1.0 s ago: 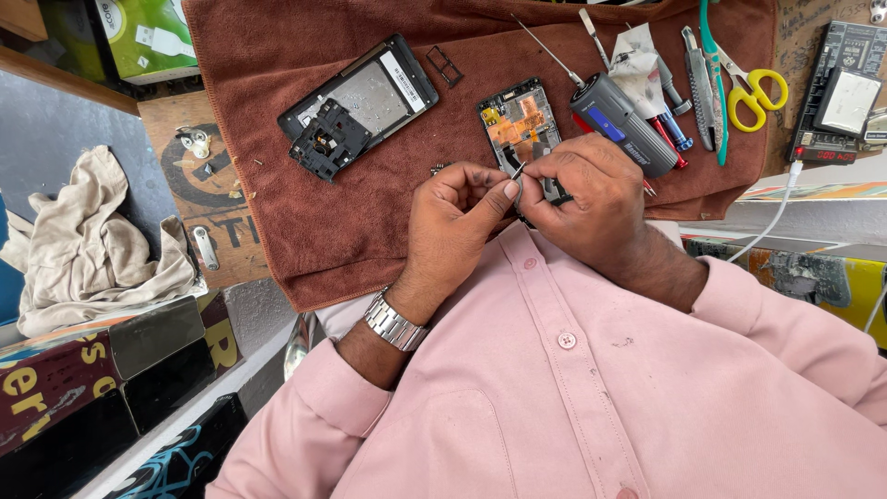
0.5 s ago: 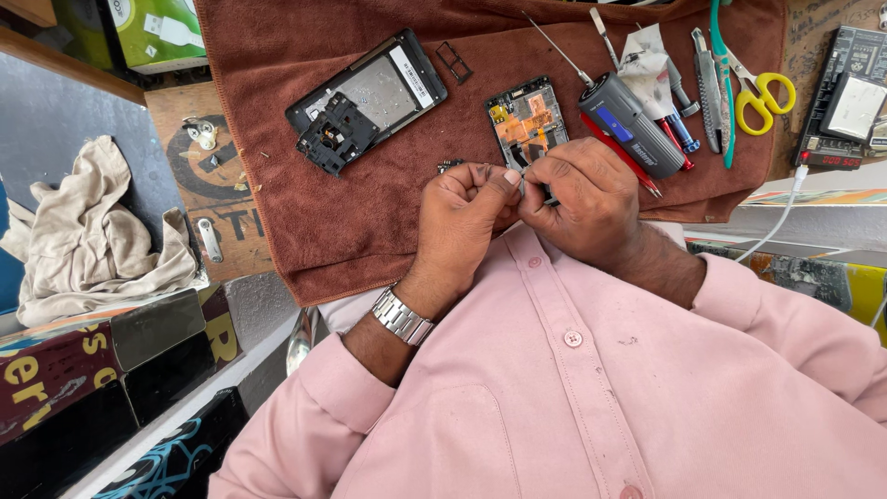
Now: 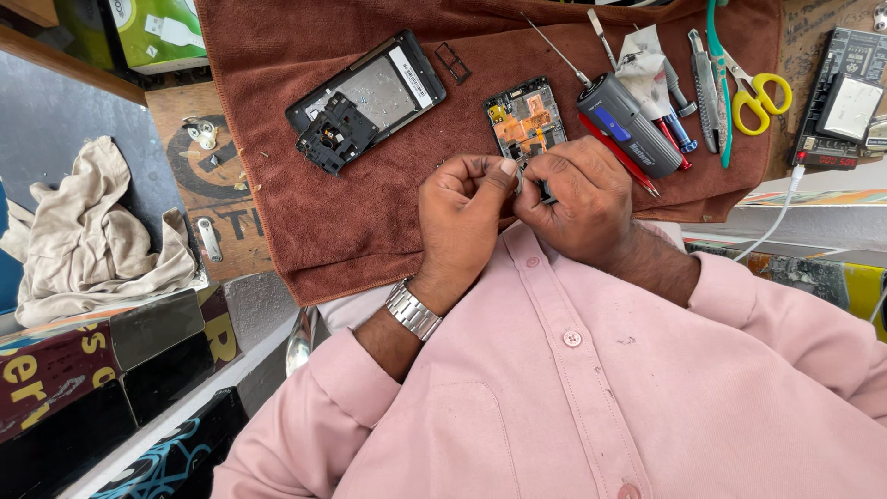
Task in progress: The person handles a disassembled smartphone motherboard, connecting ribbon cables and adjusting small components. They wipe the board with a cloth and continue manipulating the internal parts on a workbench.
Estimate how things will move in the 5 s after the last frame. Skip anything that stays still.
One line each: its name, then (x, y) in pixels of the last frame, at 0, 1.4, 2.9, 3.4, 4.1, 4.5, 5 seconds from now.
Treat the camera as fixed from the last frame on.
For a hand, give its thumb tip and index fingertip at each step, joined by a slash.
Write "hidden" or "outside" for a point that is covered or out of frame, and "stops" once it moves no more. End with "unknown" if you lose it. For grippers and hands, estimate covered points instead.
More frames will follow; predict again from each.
small grey metal shield piece: (520, 172) (524, 187) (534, 147) (534, 147) (600, 125) (597, 159) (602, 163)
left hand: (506, 164)/(509, 172) (514, 183)/(506, 173) (157, 136)/(160, 126) (174, 136)/(171, 129) (243, 115)/(251, 168) (482, 217)/(478, 149) (479, 219)/(472, 165)
right hand: (528, 174)/(534, 172) (534, 173)/(541, 164) (535, 171)/(537, 163) (534, 172)/(537, 167) (597, 143)/(610, 135) (595, 170)/(606, 162) (526, 228)/(539, 209)

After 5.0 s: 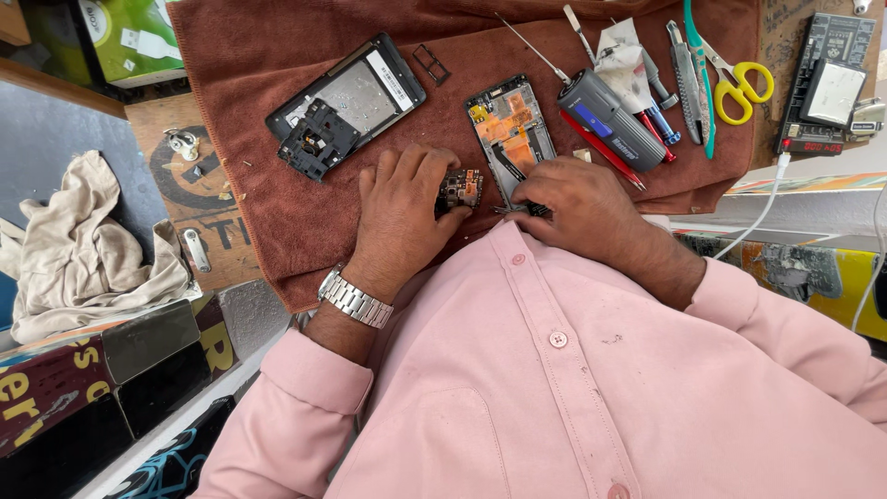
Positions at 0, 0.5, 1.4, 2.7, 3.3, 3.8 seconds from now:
small phone motherboard: (460, 189) (462, 189) (465, 179) (558, 185) (602, 124) (553, 126)
open phone chassis with copper foil: (513, 140) (513, 140) (513, 140) (513, 140) (514, 206) (517, 208)
left hand: (464, 215)/(454, 161) (467, 203)/(463, 178) (441, 161)/(441, 143) (506, 160)/(470, 84) (494, 179)/(514, 136) (502, 188)/(516, 124)
right hand: (511, 223)/(524, 203) (518, 213)/(532, 206) (496, 197)/(486, 146) (589, 195)/(597, 174) (645, 156)/(638, 89) (603, 123)/(594, 88)

